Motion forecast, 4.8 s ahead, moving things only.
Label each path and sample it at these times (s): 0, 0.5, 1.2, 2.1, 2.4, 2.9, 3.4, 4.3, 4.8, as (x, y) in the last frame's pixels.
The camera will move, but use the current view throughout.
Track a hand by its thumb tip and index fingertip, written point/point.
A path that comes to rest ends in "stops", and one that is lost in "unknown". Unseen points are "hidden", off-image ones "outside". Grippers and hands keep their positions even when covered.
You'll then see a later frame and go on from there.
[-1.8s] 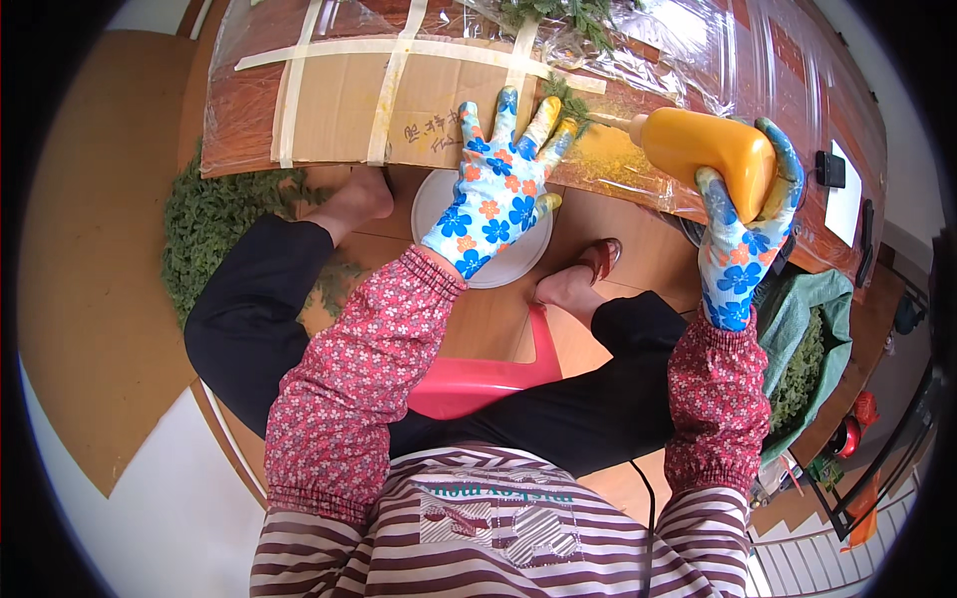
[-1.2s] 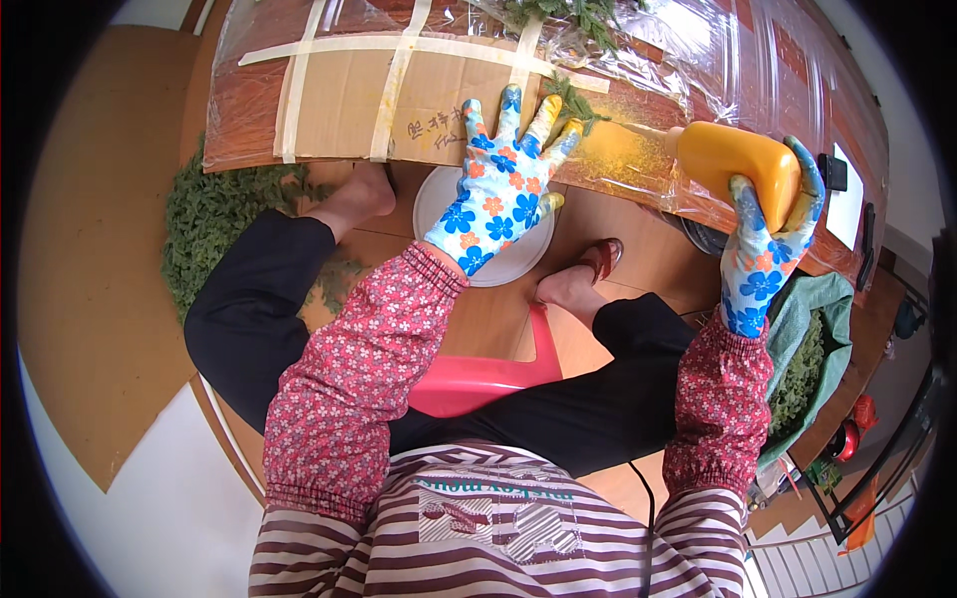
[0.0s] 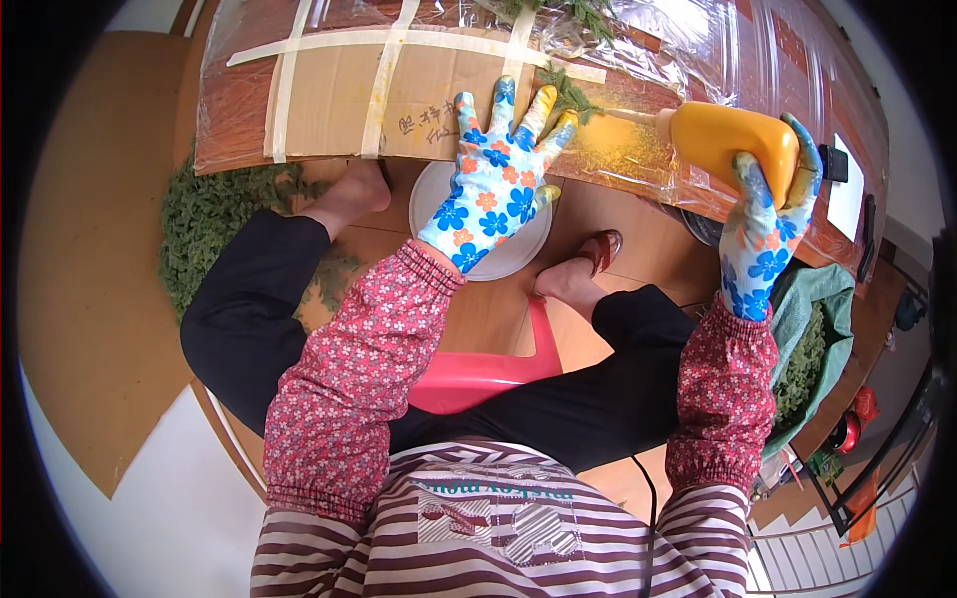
yellow squeeze bottle: (730, 145) (731, 145) (809, 168) (752, 169) (677, 108) (693, 121) (689, 129) (724, 189) (743, 182)
green leafy sprig: (567, 93) (568, 94) (564, 103) (517, 240) stops
left hand: (555, 181)/(568, 119) (555, 180)/(566, 117) (559, 121)/(569, 78) (459, 134)/(443, 94) (392, 110)/(398, 86) (400, 144)/(395, 115) (335, 203)/(327, 174) (440, 266)/(457, 257) (475, 246)/(476, 228)
right hand: (740, 152)/(783, 124) (745, 152)/(785, 126) (828, 191)/(848, 178) (800, 197)/(789, 171) (745, 128)/(722, 97) (745, 136)/(726, 96) (734, 147)/(726, 120) (760, 207)/(758, 173) (782, 208)/(773, 169)

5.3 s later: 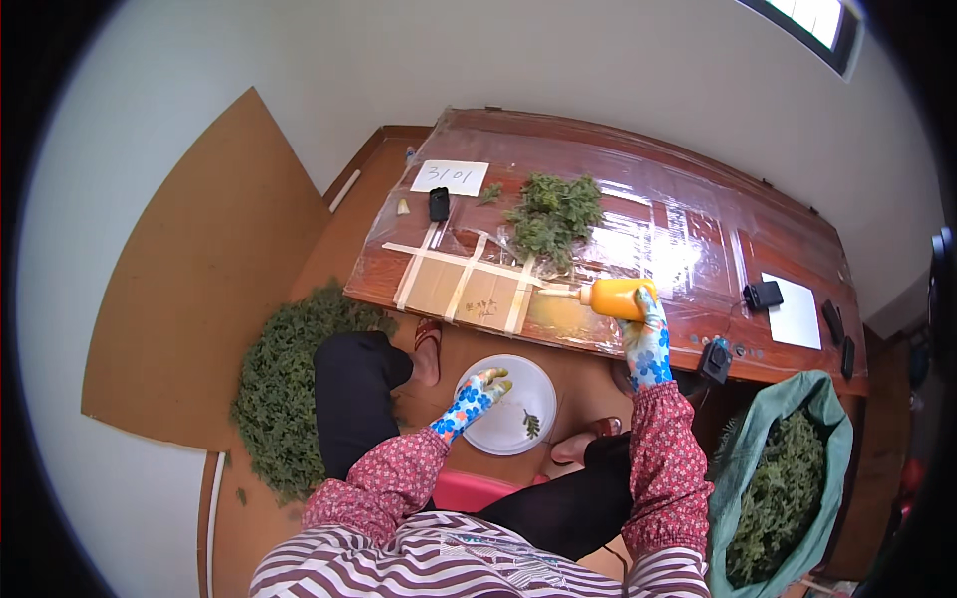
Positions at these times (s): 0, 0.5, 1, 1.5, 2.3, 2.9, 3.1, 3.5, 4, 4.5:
yellow squeeze bottle: (619, 298) (608, 281) (637, 292) (638, 289) (663, 303) (661, 304) (664, 306) (663, 304) (669, 298) (637, 302)
green leafy sprig: hidden hidden hidden hidden hidden hidden (555, 277) (552, 304) (543, 303) (548, 312)
small green sprig: hidden hidden hidden hidden (529, 255) (481, 210) stops
left hand: (504, 386)/(502, 374) (505, 319)/(514, 307) (501, 252)/(505, 228) (508, 233)/(512, 230) (519, 259)/(523, 259) (521, 267)/(525, 248) (543, 280)/(547, 270) (544, 314)/(541, 310) (524, 328)/(525, 314) (533, 321)/(539, 306)
right hand: (642, 291)/(640, 281) (640, 274)/(632, 266) (670, 293)/(662, 286) (673, 294)/(668, 286) (686, 298)/(681, 290) (685, 300)/(681, 291) (689, 305)/(683, 297) (687, 303)/(684, 292) (691, 297)/(685, 287) (653, 300)/(665, 284)

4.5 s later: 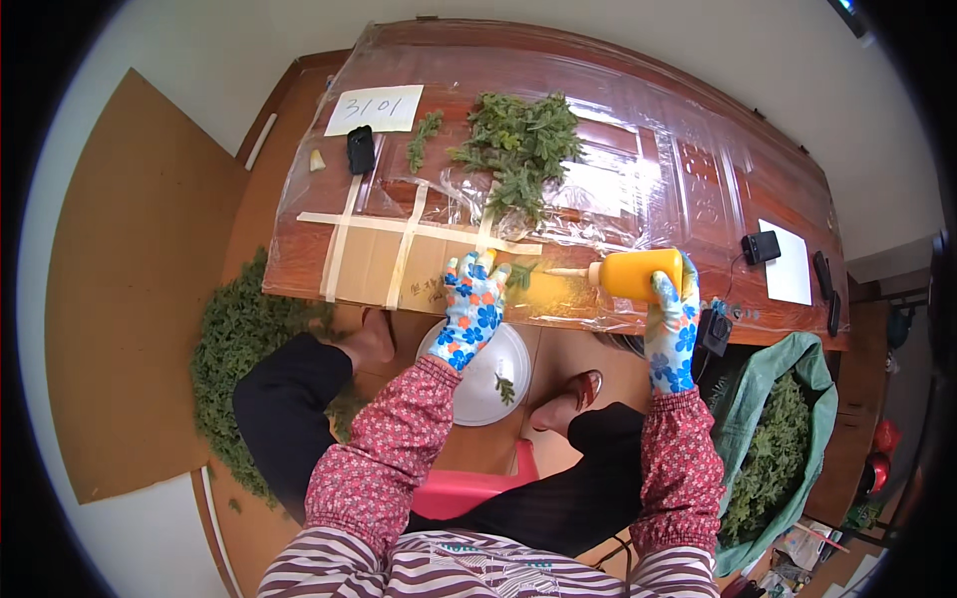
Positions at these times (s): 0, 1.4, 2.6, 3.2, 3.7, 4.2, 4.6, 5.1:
yellow squeeze bottle: (639, 275) (573, 271) (708, 255) (619, 272) (605, 273) (587, 270) stops
right hand: (662, 278)/(674, 252) (570, 287)/(599, 237) (729, 264)/(746, 245) (612, 285)/(661, 246) (598, 283)/(640, 245) (588, 277)/(621, 239) (584, 268)/(613, 230) (581, 273)/(615, 233)

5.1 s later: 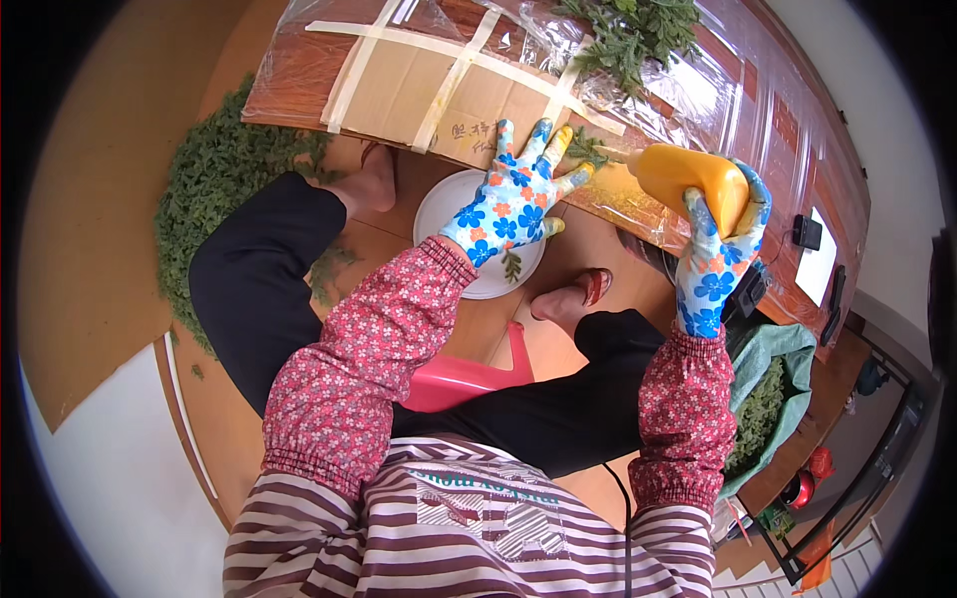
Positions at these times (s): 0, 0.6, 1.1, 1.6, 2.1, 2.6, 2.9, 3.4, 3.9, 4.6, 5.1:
yellow squeeze bottle: (689, 181) (692, 185) (708, 197) (695, 182) (713, 197) (727, 202) (709, 188) (725, 202) (713, 185) (714, 186) (691, 174)
right hand: (686, 191)/(736, 167) (692, 192)/(738, 171) (711, 200)/(753, 184) (702, 189)/(740, 169) (724, 201)/(754, 186) (746, 210)/(772, 195) (724, 194)/(755, 178) (740, 206)/(766, 192) (732, 194)/(758, 176) (732, 194)/(756, 175) (702, 181)/(739, 160)

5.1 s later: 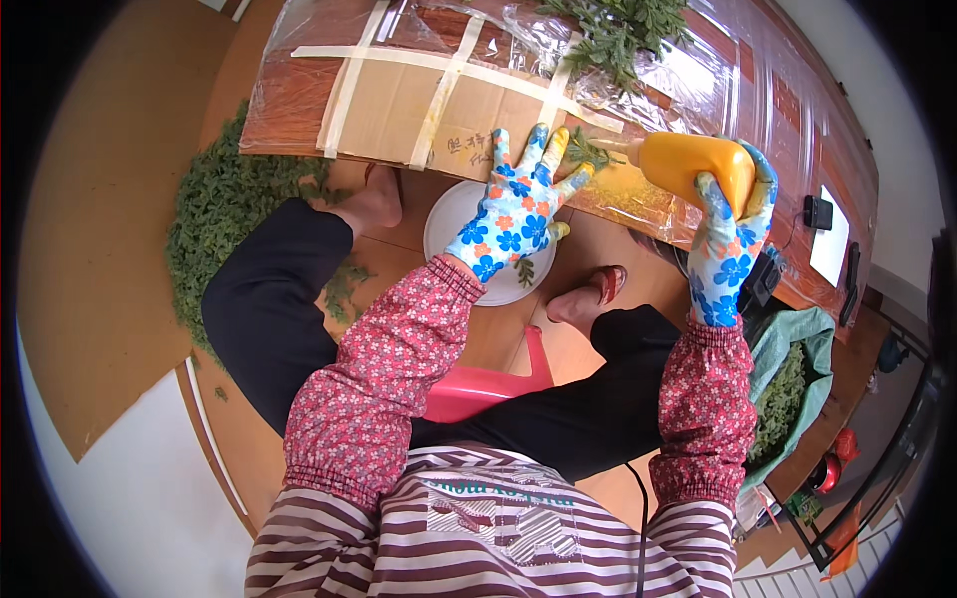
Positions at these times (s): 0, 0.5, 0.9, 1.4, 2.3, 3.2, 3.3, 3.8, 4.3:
yellow squeeze bottle: (694, 169) (690, 167) (701, 174) (708, 182) (743, 198) (796, 235) (809, 245) (821, 258) (822, 278)
green leafy sprig: (588, 151) (585, 150) (585, 150) (585, 150) (586, 148) (521, 284) (515, 296) stops
left hand: (561, 206)/(589, 167) (563, 217)/(587, 167) (566, 218)/(588, 166) (565, 215)/(587, 166) (565, 216)/(584, 165) (549, 257)/(556, 234) (592, 239)/(600, 198) (605, 244)/(614, 188) (652, 194)/(666, 190)
right hand: (705, 175)/(741, 149) (699, 171)/(735, 146) (715, 181)/(748, 157) (720, 187)/(751, 165) (762, 204)/(786, 190) (816, 252)/(827, 240) (828, 263)/(834, 251) (841, 282)/(848, 275) (839, 298)/(843, 293)

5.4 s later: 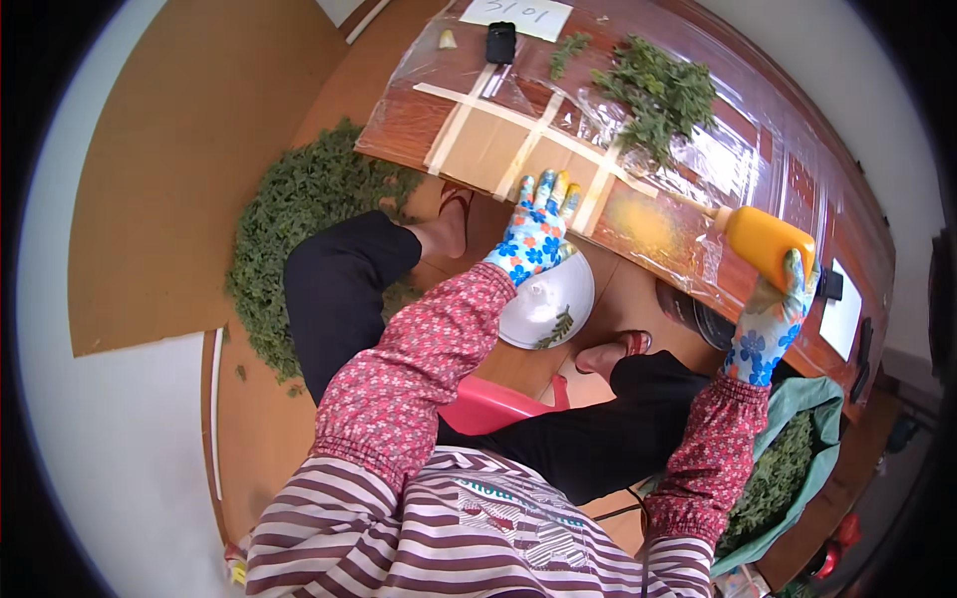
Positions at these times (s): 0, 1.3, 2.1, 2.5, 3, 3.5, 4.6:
yellow squeeze bottle: (767, 244) (756, 247) (726, 237) (739, 252) (734, 233) (693, 233) (737, 245)
left hand: (573, 244)/(572, 191) (312, 330)/(313, 320) (374, 359)/(374, 353) (364, 344)/(365, 338) (340, 333)/(342, 324) (346, 343)/(348, 334) (332, 312)/(335, 300)
right hand: (797, 261)/(802, 240) (744, 228)/(756, 215) (748, 243)/(755, 227) (767, 263)/(766, 248) (758, 253)/(761, 235) (720, 234)/(725, 223) (758, 250)/(774, 247)

